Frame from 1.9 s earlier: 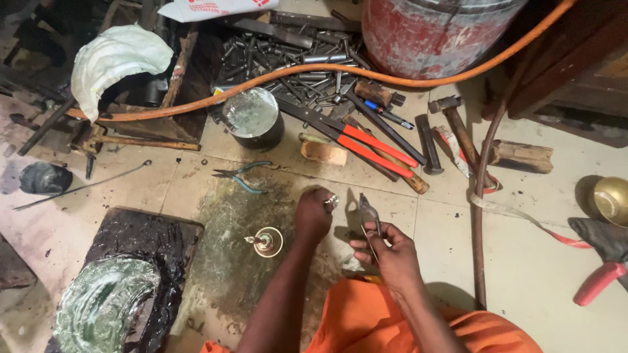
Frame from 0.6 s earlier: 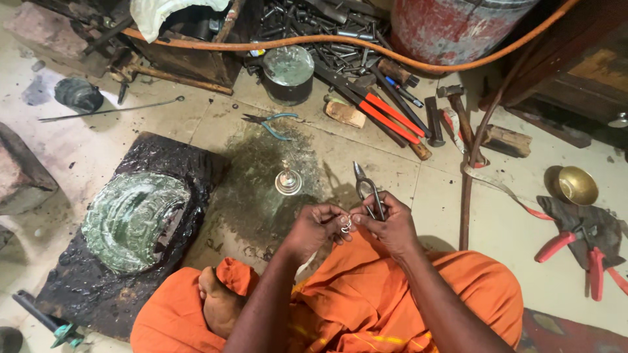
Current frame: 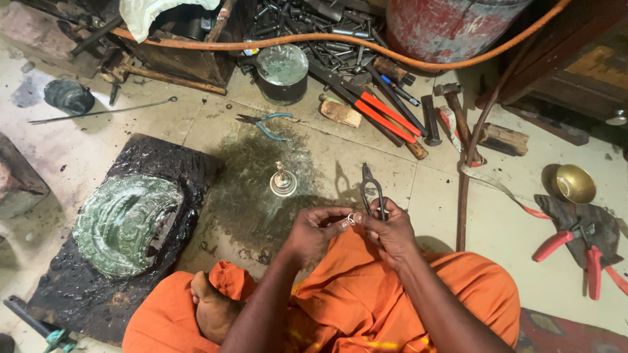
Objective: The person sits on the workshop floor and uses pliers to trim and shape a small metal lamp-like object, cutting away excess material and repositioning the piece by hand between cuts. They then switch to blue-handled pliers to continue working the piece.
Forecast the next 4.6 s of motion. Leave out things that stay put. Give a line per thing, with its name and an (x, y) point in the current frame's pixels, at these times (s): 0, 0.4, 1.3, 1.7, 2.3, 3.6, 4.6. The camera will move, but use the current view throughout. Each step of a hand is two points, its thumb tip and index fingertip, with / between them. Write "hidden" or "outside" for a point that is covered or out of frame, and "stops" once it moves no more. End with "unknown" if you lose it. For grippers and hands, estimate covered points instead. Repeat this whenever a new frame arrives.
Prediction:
dark steel cutting pliers: (372, 191) (362, 191) (345, 230) (343, 224) (342, 225) (335, 226) (335, 229)
bunch of silver wire rings: (349, 219) (337, 215) (322, 199) (322, 199) (321, 201) stops
left hand: (346, 224)/(350, 213) (331, 209)/(331, 209) (318, 204)/(319, 196) stops
right hand: (359, 216)/(373, 211) (361, 209)/(359, 207) (350, 237)/(340, 225) (351, 237)/(342, 229) (351, 238)/(341, 230) (342, 243)/(341, 253) (340, 244)/(332, 231)

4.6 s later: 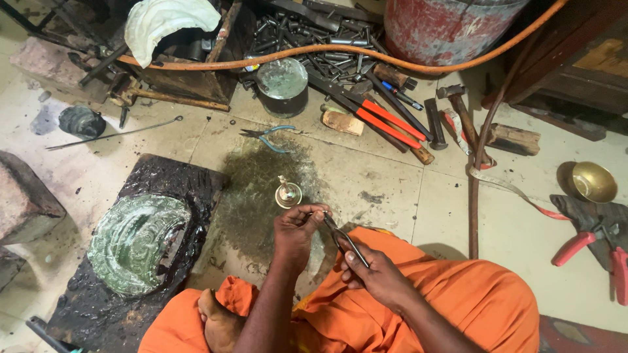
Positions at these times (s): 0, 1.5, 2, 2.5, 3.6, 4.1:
dark steel cutting pliers: (342, 238) (345, 238) (345, 240) (345, 237) (351, 229) (367, 204)
right hand: (349, 254)/(340, 241) (349, 252)/(338, 267) (348, 254)/(337, 247) (346, 251)/(337, 266) (352, 243)/(363, 249) (372, 214)/(374, 199)

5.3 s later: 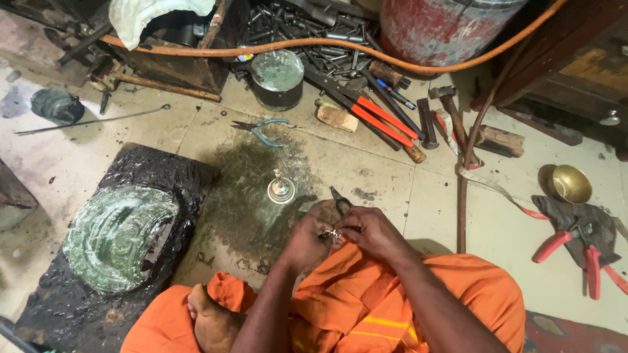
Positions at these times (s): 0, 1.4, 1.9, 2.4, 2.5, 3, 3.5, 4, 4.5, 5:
bunch of silver wire rings: (332, 234) (331, 224) (319, 228) (306, 232) stops
single silver wire ring: hidden (335, 219) (323, 199) (290, 169) (291, 170) (303, 185) (290, 191) (297, 204) (304, 211) (335, 231)
left hand: (333, 237)/(332, 203) (331, 224)/(335, 222) (310, 230)/(319, 219) (281, 199)/(280, 191) (281, 196)/(278, 186) (283, 195)/(277, 184) (285, 196)/(281, 185) (297, 203)/(297, 199) (300, 208)/(305, 204) (331, 232)/(338, 228)
right hand: (342, 232)/(338, 225) (342, 218)/(338, 215) (327, 200)/(325, 197) (295, 166)/(291, 163) (295, 168)/(291, 165) (304, 179)/(301, 176) (293, 185)/(290, 179) (300, 200)/(299, 198) (346, 203)/(347, 193) (284, 155)/(278, 129)

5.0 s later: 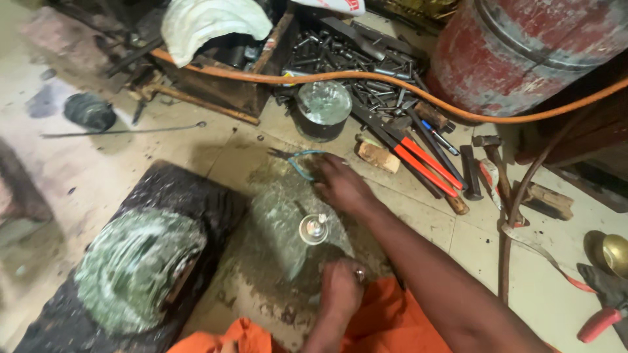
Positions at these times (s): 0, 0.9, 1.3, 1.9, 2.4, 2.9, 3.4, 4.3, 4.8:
blue-handled pliers: (298, 160) (389, 292) (375, 297) (378, 301) (375, 302) (375, 303) (377, 302) (375, 303) (411, 252)
single silver wire ring: (359, 274) (351, 258) (348, 255) (348, 257) (346, 259) (346, 258) (344, 259) (343, 263) (319, 246)
left hand: (355, 275)/(362, 271) (342, 259)/(346, 257) (339, 256)/(341, 252) (343, 258)/(344, 257) (343, 259)/(343, 257) (343, 260)/(342, 258) (340, 260)/(340, 262) (337, 265)/(340, 267) (316, 241)/(317, 239)
right hand: (316, 188)/(314, 160) (391, 288)/(384, 297) (373, 294)/(368, 297) (381, 293)/(376, 305) (375, 296)/(369, 307) (372, 299)/(365, 310) (380, 301)/(377, 318) (386, 307)/(378, 324) (411, 254)/(404, 259)

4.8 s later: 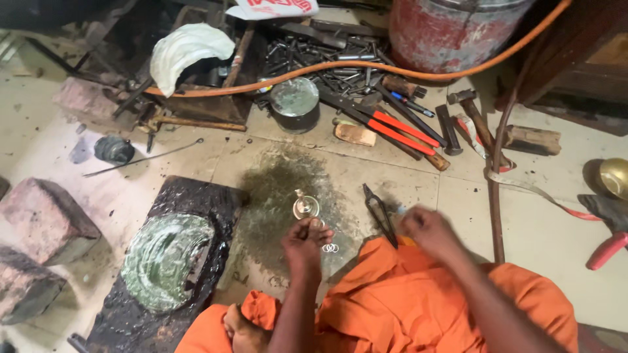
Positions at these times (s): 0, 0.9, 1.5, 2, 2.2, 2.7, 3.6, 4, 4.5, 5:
blue-handled pliers: (400, 214) (404, 200) stops
single silver wire ring: (319, 225) (325, 219) (310, 190) (312, 192) (312, 191) (303, 196) (317, 199) (322, 199) stops
small silver lamp-like object: (305, 206) (305, 206) (308, 206) (309, 207) (309, 207) (309, 209) (317, 211) stops
left hand: (315, 221)/(317, 220) (324, 219)/(322, 212) (304, 202)/(297, 191) (304, 194)/(305, 188) (305, 191)/(311, 192) (297, 199)/(300, 196) (306, 197)/(313, 202) (313, 193)/(323, 199) (319, 201)/(316, 192) (316, 195)/(311, 185)
right hand: (403, 216)/(401, 223) (329, 215)/(327, 210) (317, 190)/(315, 187) (318, 189)/(314, 185) (315, 185)/(312, 185) (304, 189)/(304, 187) (321, 194)/(321, 196) (332, 195)/(327, 192) stops

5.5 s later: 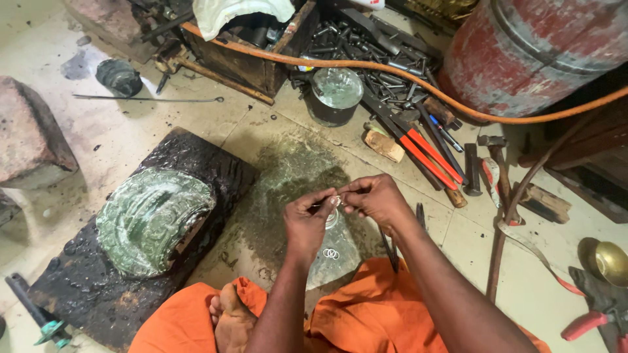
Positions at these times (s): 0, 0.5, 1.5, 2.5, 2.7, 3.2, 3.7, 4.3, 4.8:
dark steel cutting pliers: (390, 247) (390, 247) (390, 247) (400, 228) (411, 239) (391, 294) (390, 290) (374, 276) (380, 276)
single silver wire ring: (337, 200) (351, 216) (327, 214) (331, 235) (337, 232) (334, 230) (336, 233) stops
left hand: (334, 199)/(333, 190) (329, 199)/(328, 188) (322, 211)/(322, 203) (331, 236)/(332, 228) (338, 233)/(343, 225) (331, 226)/(336, 221) (336, 231)/(340, 226) stops
right hand: (345, 198)/(341, 193) (357, 215)/(354, 213) (333, 210)/(331, 209) (382, 214)/(386, 217) (399, 240)/(393, 239) (371, 273)/(360, 269) (369, 272)/(356, 273) (368, 270)/(356, 256) (365, 274)/(354, 264)

